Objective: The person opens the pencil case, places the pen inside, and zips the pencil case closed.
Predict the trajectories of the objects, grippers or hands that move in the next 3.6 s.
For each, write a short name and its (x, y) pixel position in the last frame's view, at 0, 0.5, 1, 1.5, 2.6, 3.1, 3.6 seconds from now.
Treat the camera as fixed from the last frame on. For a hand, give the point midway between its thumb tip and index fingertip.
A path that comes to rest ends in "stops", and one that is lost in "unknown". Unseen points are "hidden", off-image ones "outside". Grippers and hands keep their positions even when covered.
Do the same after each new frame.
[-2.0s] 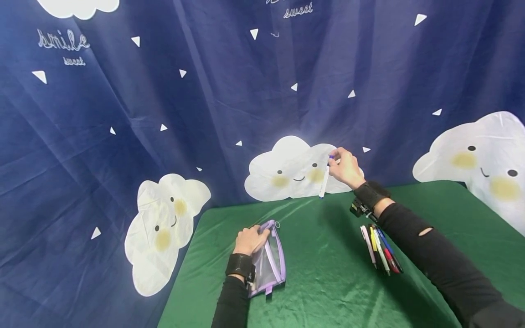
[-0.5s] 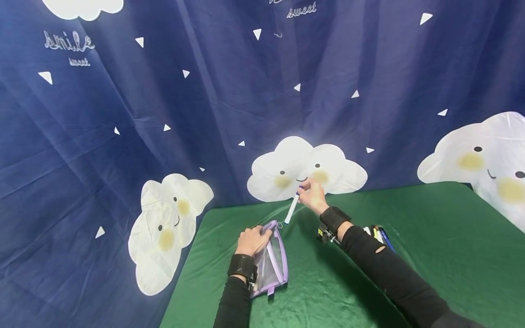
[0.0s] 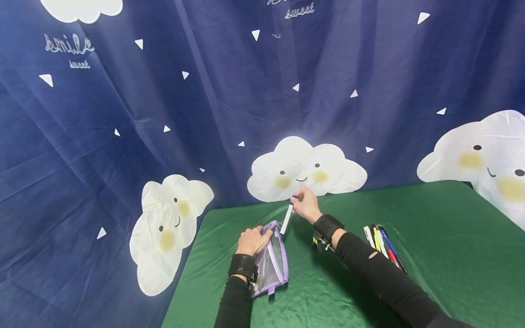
white pen with purple cap: (288, 216) (280, 231) (276, 236) (269, 246) (266, 253) (264, 261) (264, 263)
right hand: (293, 200) (285, 213) (279, 222) (272, 231) (270, 241) (268, 250) (268, 256)

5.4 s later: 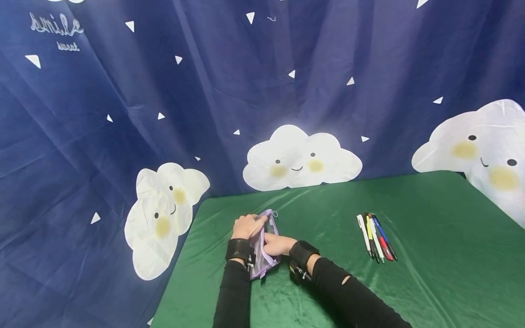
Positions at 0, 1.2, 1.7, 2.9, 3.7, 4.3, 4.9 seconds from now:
right hand: (256, 251) (261, 251) (267, 246) (302, 200) (341, 183) (358, 191) (366, 203)

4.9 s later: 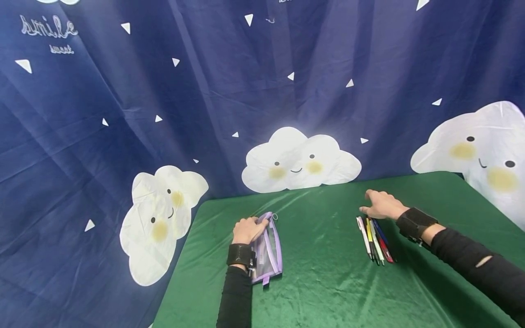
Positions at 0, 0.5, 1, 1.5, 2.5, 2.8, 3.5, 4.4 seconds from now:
off-white retractable pen: (376, 242) (376, 242) (376, 245) (376, 244) (377, 240) (378, 236) (379, 222) (375, 215)
right hand: (365, 205) (369, 224) (370, 229) (371, 227) (377, 223) (377, 219) (378, 203) (371, 195)

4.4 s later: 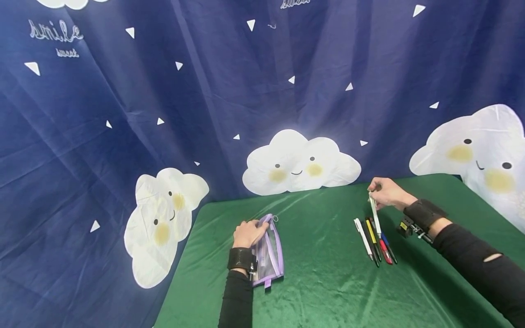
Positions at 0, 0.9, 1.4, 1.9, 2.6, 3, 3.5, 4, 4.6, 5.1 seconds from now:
off-white retractable pen: (375, 216) (371, 219) (364, 215) (346, 208) (320, 205) (306, 209) (292, 217) (280, 228) (271, 235) (264, 243)
right hand: (371, 196) (366, 202) (358, 196) (344, 192) (322, 186) (307, 187) (294, 196) (283, 211) (273, 225) (269, 232)

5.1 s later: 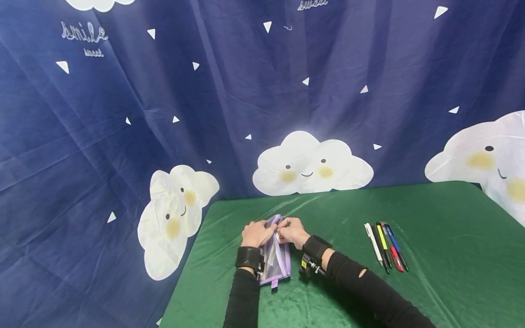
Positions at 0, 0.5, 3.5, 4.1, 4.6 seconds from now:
right hand: (278, 232) (278, 236) (268, 258) (283, 243) (286, 218)

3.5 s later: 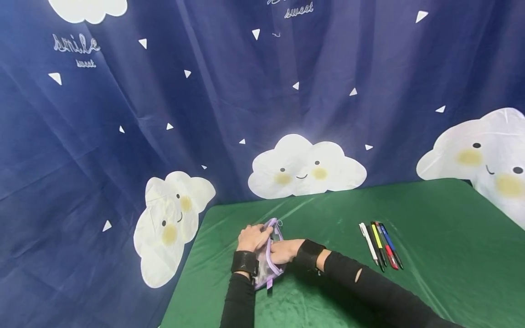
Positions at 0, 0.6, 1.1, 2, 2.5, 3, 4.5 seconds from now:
right hand: (265, 261) (279, 245) (281, 220) (317, 194) (340, 187) (363, 187) (382, 228)

